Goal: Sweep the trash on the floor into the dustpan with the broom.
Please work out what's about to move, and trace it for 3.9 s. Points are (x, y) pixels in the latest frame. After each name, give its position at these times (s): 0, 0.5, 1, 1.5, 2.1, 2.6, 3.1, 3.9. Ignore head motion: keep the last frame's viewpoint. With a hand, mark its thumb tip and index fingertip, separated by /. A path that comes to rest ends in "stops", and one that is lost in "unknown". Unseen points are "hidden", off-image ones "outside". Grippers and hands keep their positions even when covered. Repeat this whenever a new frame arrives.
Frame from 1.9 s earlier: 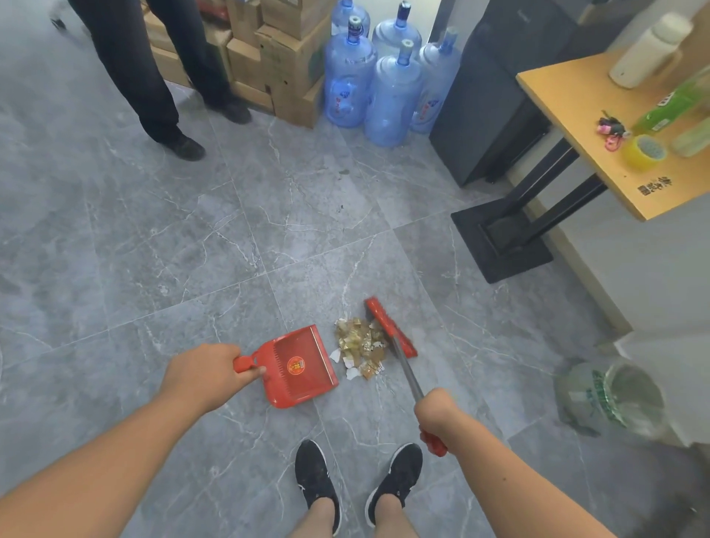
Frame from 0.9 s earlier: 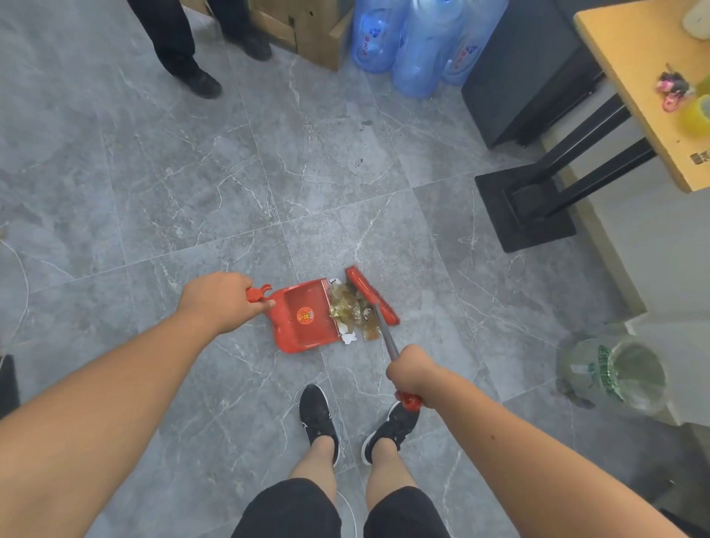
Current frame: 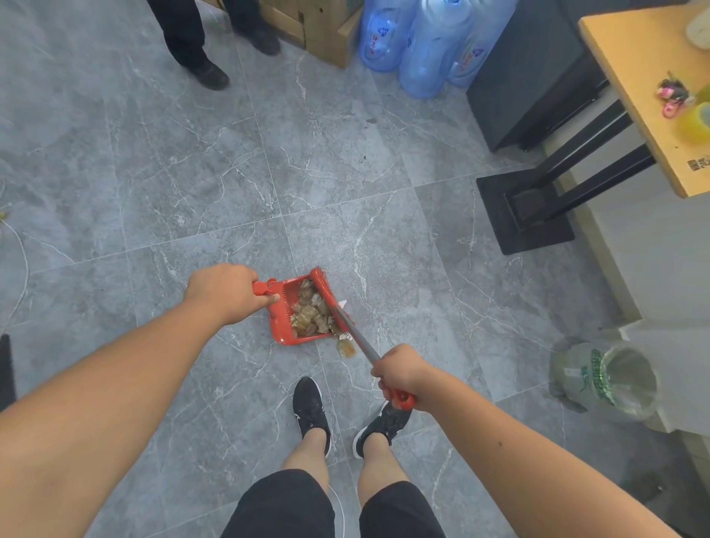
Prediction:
red broom with metal handle: (344, 318) (336, 317) (338, 304) (352, 275) (328, 303) (345, 340) (378, 339) (336, 331)
red long-handled dustpan: (300, 310) (295, 314) (292, 316) (276, 324) (267, 329) (270, 336) (292, 354) (255, 360)
pile of paper and cardboard scraps: (314, 313) (301, 316) (301, 316) (286, 321) (275, 326) (281, 336) (303, 355) (264, 359)
left hand: (281, 292)/(244, 297) (280, 298)/(242, 305) (265, 303)/(227, 313) (231, 320)/(189, 333) (204, 331)/(160, 342) (206, 330)/(168, 339) (213, 349)/(210, 339) (181, 337)/(165, 341)
right hand: (381, 377)/(381, 374) (379, 372)/(381, 375) (389, 363)/(391, 367) (391, 321)/(393, 322) (384, 360)/(382, 360) (405, 401)/(399, 402) (433, 395)/(432, 392) (371, 385)/(373, 384)

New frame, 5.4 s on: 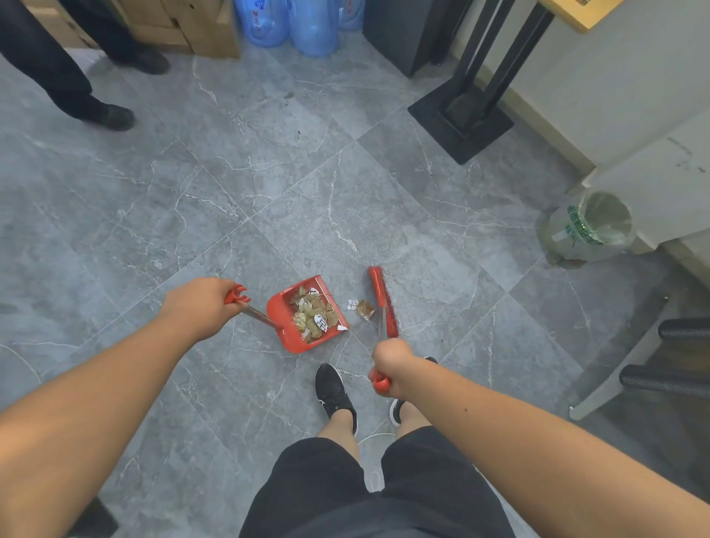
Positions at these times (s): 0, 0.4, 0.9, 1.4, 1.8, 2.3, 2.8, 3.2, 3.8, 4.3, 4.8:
red broom with metal handle: (384, 316) (378, 312) (327, 319) (305, 313) (304, 304) (323, 294) (293, 314) (306, 307) (328, 304) (286, 324) (269, 325)
red long-handled dustpan: (305, 315) (289, 316) (281, 315) (273, 319) (273, 318) (269, 317) (268, 320) (272, 327) (217, 368) (180, 416) (180, 425)
pile of paper and cardboard scraps: (313, 313) (298, 315) (291, 314) (282, 316) (278, 317) (275, 315) (275, 321) (279, 325) (225, 365) (188, 410) (188, 418)
left hand: (246, 300)/(228, 307) (234, 302)/(219, 308) (231, 312)/(217, 316) (229, 314)/(216, 318) (226, 308)/(215, 309) (227, 307)/(217, 305) (231, 309)/(218, 312) (216, 325)/(207, 323) (133, 406)/(124, 398) (82, 478)/(70, 475) (74, 518)/(61, 531)
right hand: (387, 364)/(375, 359) (376, 366)/(364, 363) (334, 370)/(325, 367) (335, 354)/(336, 351) (345, 329)/(350, 328) (353, 336)/(349, 336) (340, 370)/(341, 370) (354, 356)/(356, 357) (373, 341)/(375, 342) (336, 343)/(338, 346) (326, 337)/(332, 338)

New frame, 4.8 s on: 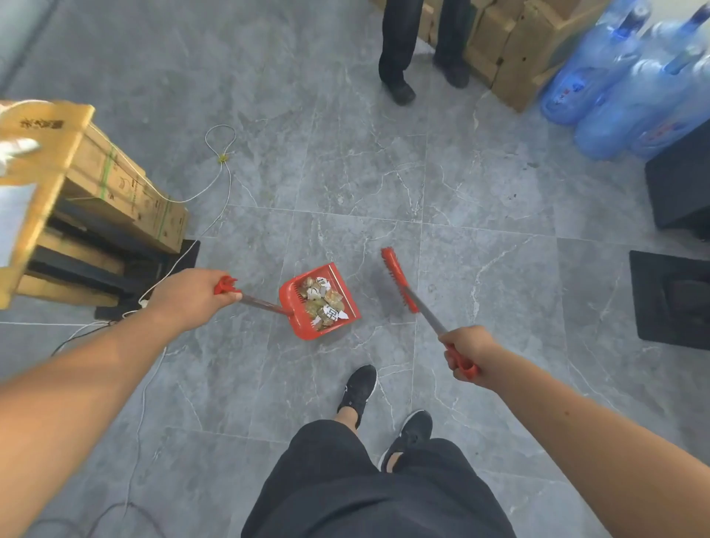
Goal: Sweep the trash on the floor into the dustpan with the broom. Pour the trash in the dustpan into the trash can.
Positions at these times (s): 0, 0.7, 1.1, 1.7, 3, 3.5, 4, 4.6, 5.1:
red broom with metal handle: (415, 300) (569, 373) (656, 481) outside outside outside outside outside outside
red long-handled dustpan: (316, 302) (447, 298) (556, 353) outside outside outside outside outside outside
pile of paper and cardboard scraps: (323, 303) (444, 299) (547, 355) (708, 496) outside outside outside outside outside
left hand: (241, 291)/(228, 291) (401, 251)/(388, 245) (536, 274)/(531, 263) outside outside outside outside outside outside
right hand: (443, 344)/(448, 348) (565, 451)/(580, 461) outside outside outside outside outside outside outside

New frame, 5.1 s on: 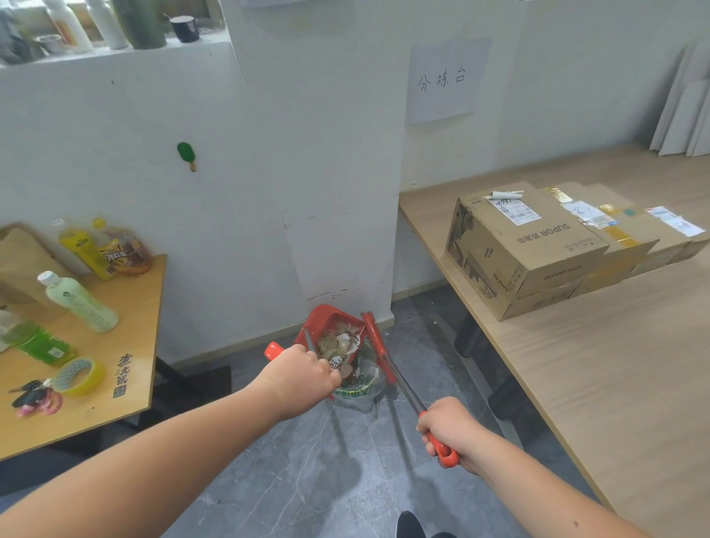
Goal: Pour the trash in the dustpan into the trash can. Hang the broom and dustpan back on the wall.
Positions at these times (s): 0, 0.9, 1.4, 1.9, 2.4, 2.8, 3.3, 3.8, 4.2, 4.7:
red broom with metal handle: (392, 365) (397, 365) (407, 361) (406, 366) (403, 344) (394, 332) (394, 313) (403, 287) (409, 255) (392, 266)
red long-handled dustpan: (330, 337) (336, 334) (349, 326) (355, 325) (351, 319) (339, 317) (338, 309) (342, 321) (352, 356) (366, 378)
pile of paper and cardboard scraps: (341, 349) (354, 372) stops
left hand: (311, 372)/(323, 368) (316, 366)/(326, 362) (307, 408)/(315, 399) (305, 392)/(314, 393) (302, 333)/(312, 331) (312, 299)/(315, 296) (329, 256)/(331, 246) (327, 201)/(311, 197) (322, 174)/(298, 162) (318, 202)/(285, 189)
right hand: (431, 436)/(428, 426) (434, 440)/(433, 428) (426, 425)/(428, 413) (421, 421)/(426, 413) (425, 392)/(428, 387) (420, 360)/(418, 350) (413, 312)/(415, 308) (397, 200)/(385, 228) (406, 71)/(381, 167) (339, 162)/(354, 179)

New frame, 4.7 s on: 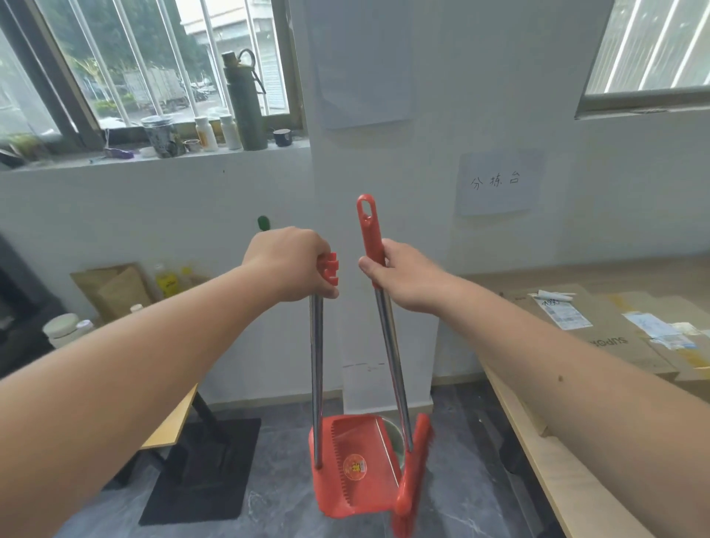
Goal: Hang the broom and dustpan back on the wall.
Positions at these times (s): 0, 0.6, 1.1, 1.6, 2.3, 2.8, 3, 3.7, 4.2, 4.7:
red broom with metal handle: (394, 355) (286, 339) (198, 329) (165, 336) (208, 298) (243, 270) (250, 272) (265, 288) (268, 290) (272, 291)
red long-handled dustpan: (353, 464) (302, 453) (209, 447) (178, 438) (218, 363) (252, 315) (257, 315) (267, 329) (271, 329) (279, 321)
left hand: (340, 286)/(314, 273) (296, 291)/(260, 278) (225, 271)/(199, 279) (200, 281)/(181, 289) (227, 279)/(219, 279) (253, 257)/(248, 258) (257, 261)/(256, 262) (272, 278)/(269, 278) (274, 280)/(272, 283) (274, 279)/(273, 283)
right hand: (358, 258)/(371, 272) (263, 205)/(259, 211) (184, 198)/(176, 209) (153, 219)/(149, 227) (199, 233)/(199, 242) (235, 223)/(233, 230) (242, 231)/(240, 235) (261, 255)/(258, 255) (266, 257)/(263, 258) (268, 261)/(265, 266)

